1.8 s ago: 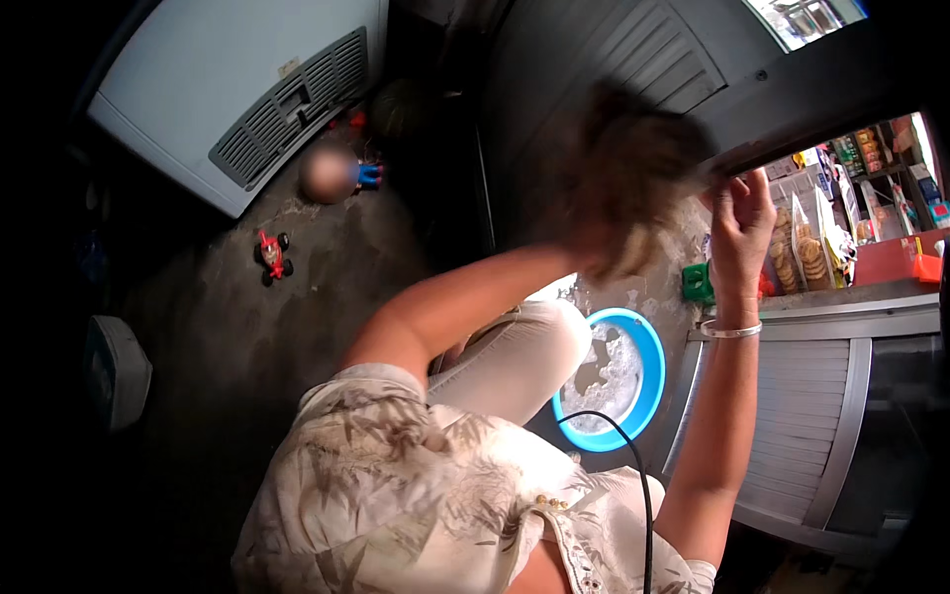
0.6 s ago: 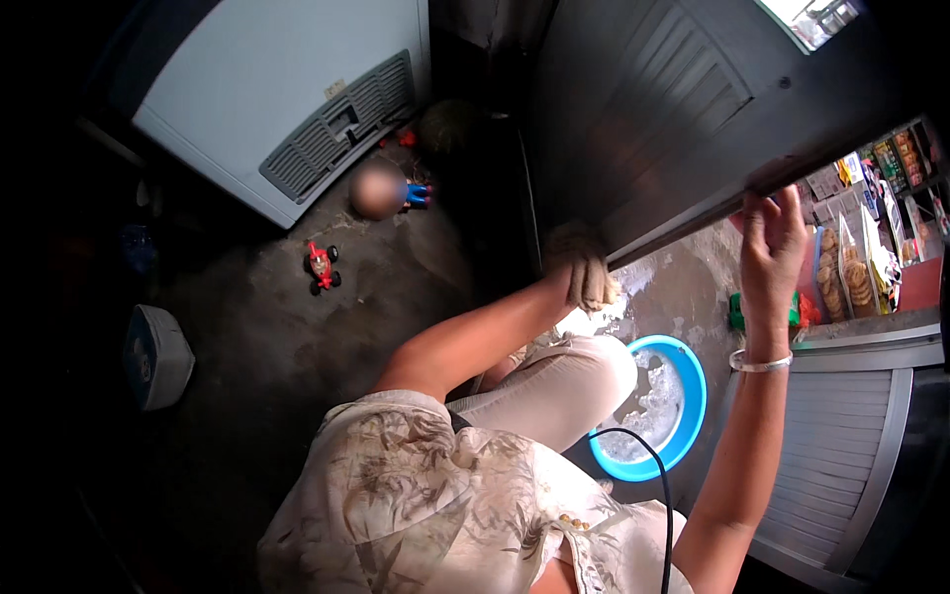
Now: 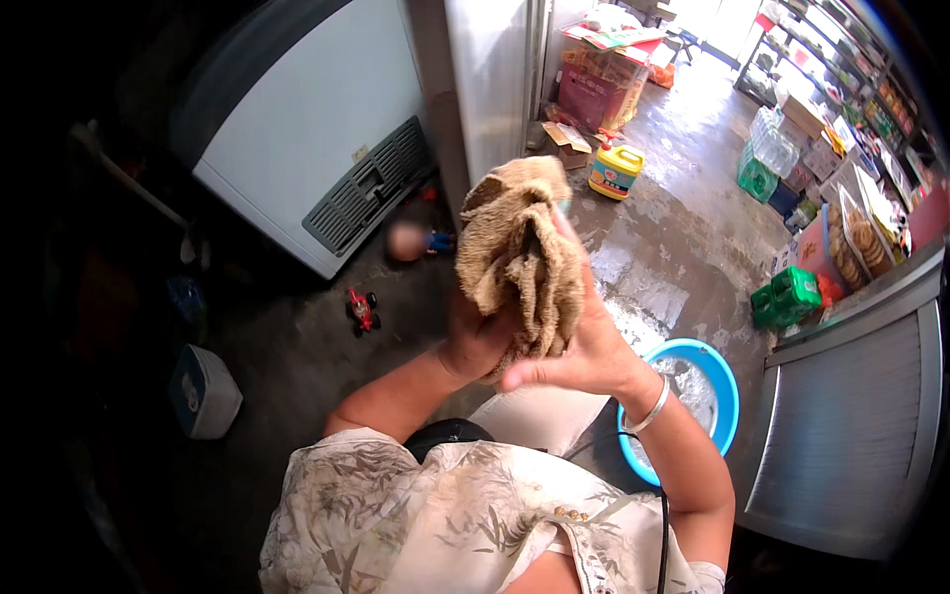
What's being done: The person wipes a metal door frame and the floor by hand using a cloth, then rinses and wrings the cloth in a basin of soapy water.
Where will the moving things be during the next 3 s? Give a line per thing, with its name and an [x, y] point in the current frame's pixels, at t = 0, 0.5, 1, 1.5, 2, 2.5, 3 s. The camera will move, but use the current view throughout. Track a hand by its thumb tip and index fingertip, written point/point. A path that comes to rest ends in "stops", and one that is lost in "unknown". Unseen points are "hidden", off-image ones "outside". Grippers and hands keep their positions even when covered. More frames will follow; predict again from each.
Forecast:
brown cloth: [520, 255] [730, 337] [737, 385] [747, 387] [764, 242] [634, 187] [405, 107]
gray metal door: [482, 82] [442, 132] [429, 124] [418, 151] [424, 158] [432, 141] [459, 88]
left hand: [527, 294]/[520, 223] [362, 90]/[333, 78] [314, 93]/[293, 100] [313, 82]/[302, 87] [327, 81]/[320, 93] [320, 89]/[309, 85] [289, 114]/[264, 112]
right hand: [507, 383]/[548, 218] [750, 339]/[752, 321] [757, 389]/[754, 374] [767, 393]/[760, 378] [803, 243]/[791, 229] [682, 189]/[656, 174] [392, 142]/[397, 102]

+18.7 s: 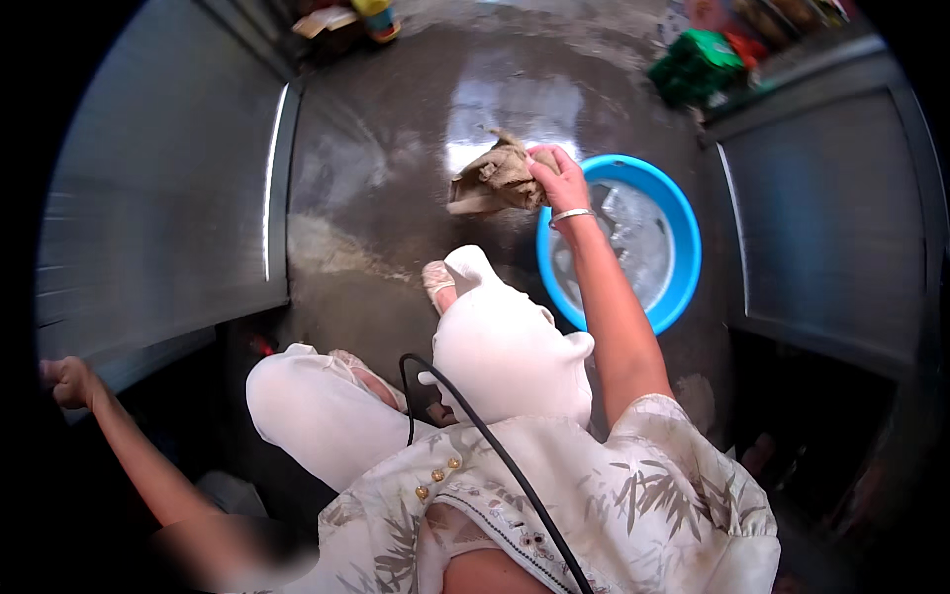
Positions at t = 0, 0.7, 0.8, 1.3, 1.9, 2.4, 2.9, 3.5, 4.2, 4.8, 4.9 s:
brown cloth: [497, 178] [640, 284] [648, 281] [656, 264] [656, 264] [656, 264] [520, 256] [552, 241] [516, 254] [540, 243] [536, 250]
gray metal door: [166, 193] [157, 151] [155, 148] [178, 145] stops
blue plastic basin: [619, 245] [619, 245] [619, 245] [619, 245] [582, 251] [501, 260] stops
right hand: [527, 164]/[529, 156] [642, 271]/[644, 263] [647, 278]/[650, 267] [657, 263]/[675, 250] [646, 265]/[655, 261] [576, 252]/[586, 245] [515, 288]/[505, 262] [478, 283]/[478, 275] [524, 265]/[516, 241] [486, 289]/[485, 270] [491, 271]/[499, 258]

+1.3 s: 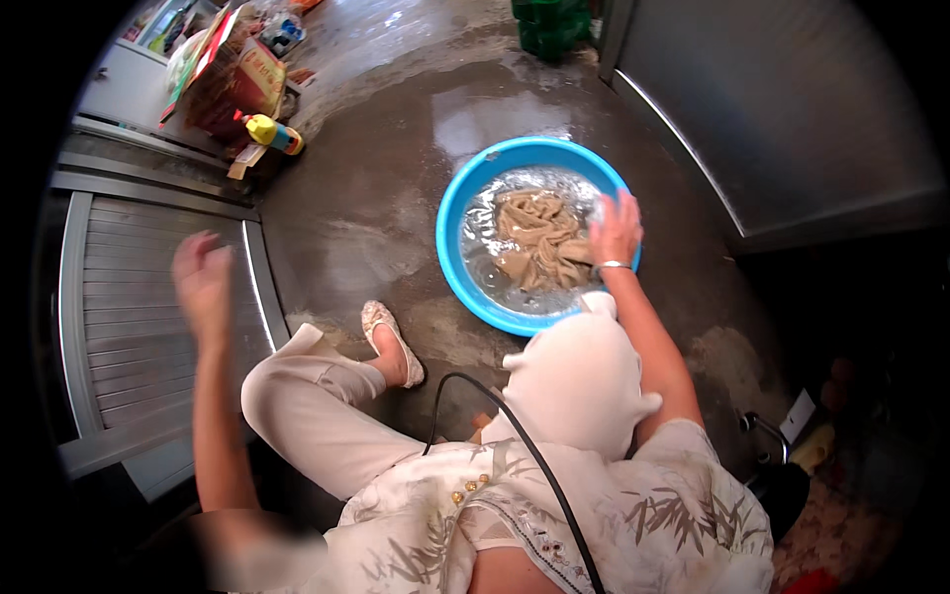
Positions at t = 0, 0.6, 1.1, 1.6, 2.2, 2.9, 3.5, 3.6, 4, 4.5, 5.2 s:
brown cloth: [542, 238] [542, 238] [542, 238] [416, 290] [393, 274] [415, 290] [372, 284] [381, 290] [423, 279] [400, 298] [402, 298]
blue plastic basin: [537, 235] [505, 251] [438, 293] stops
left hand: [224, 262]/[209, 249] [408, 276]/[407, 270] [360, 332]/[356, 328] [383, 305]/[375, 289] [402, 295]/[418, 295] [410, 287]/[405, 295] [399, 278]/[426, 276] [404, 276]/[428, 274] [409, 287]/[422, 286] [403, 286]/[422, 290] [401, 304]/[401, 299]
right hand: [596, 224]/[606, 200] [587, 231]/[598, 222] [506, 254]/[515, 242] [465, 312]/[445, 293] [375, 331]/[381, 323] [466, 287]/[449, 269] [391, 333]/[387, 316] [401, 313]/[405, 299] [464, 269]/[456, 254] [410, 319]/[399, 317] [454, 308]/[447, 293]

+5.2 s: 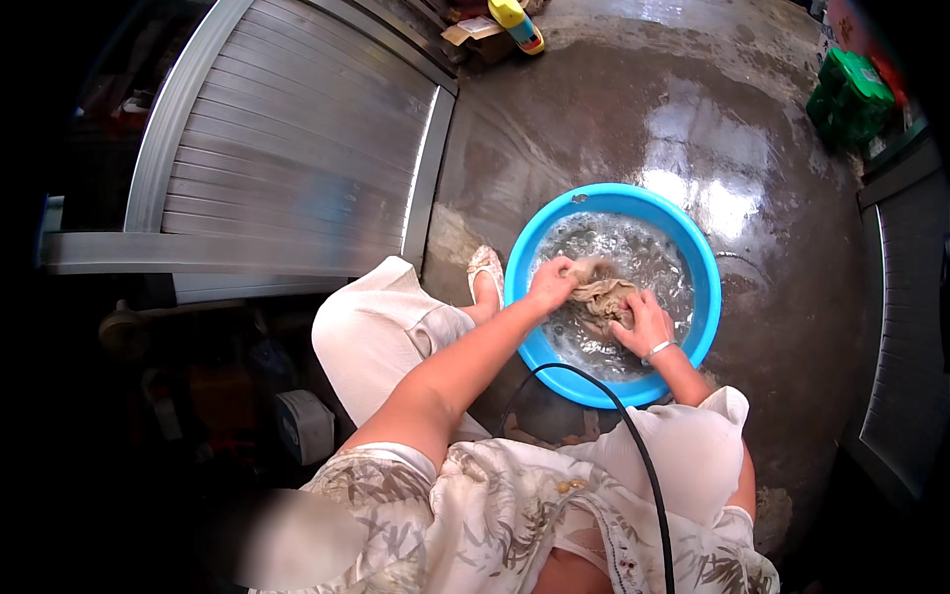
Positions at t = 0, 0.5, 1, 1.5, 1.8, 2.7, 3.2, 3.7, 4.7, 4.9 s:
brown cloth: [603, 296] [589, 309] [517, 224] [604, 276] [611, 303] [640, 236] [637, 322] [603, 302] [626, 322] [615, 338]
left hand: [576, 278]/[579, 272] [570, 308]/[565, 296] [487, 193]/[511, 168] [570, 260]/[564, 250] [583, 312]/[597, 257] [595, 280]/[597, 239] [627, 352]/[648, 321] [596, 244]/[619, 249] [597, 298]/[620, 279] [603, 304]/[609, 297]
right hand: [624, 322]/[628, 303] [631, 337]/[629, 313] [581, 339]/[578, 314] [617, 318]/[623, 301] [638, 326]/[638, 319] [696, 256]/[693, 221] [653, 275]/[617, 276] [611, 317]/[588, 302] [636, 325]/[600, 329] [629, 349]/[589, 346]

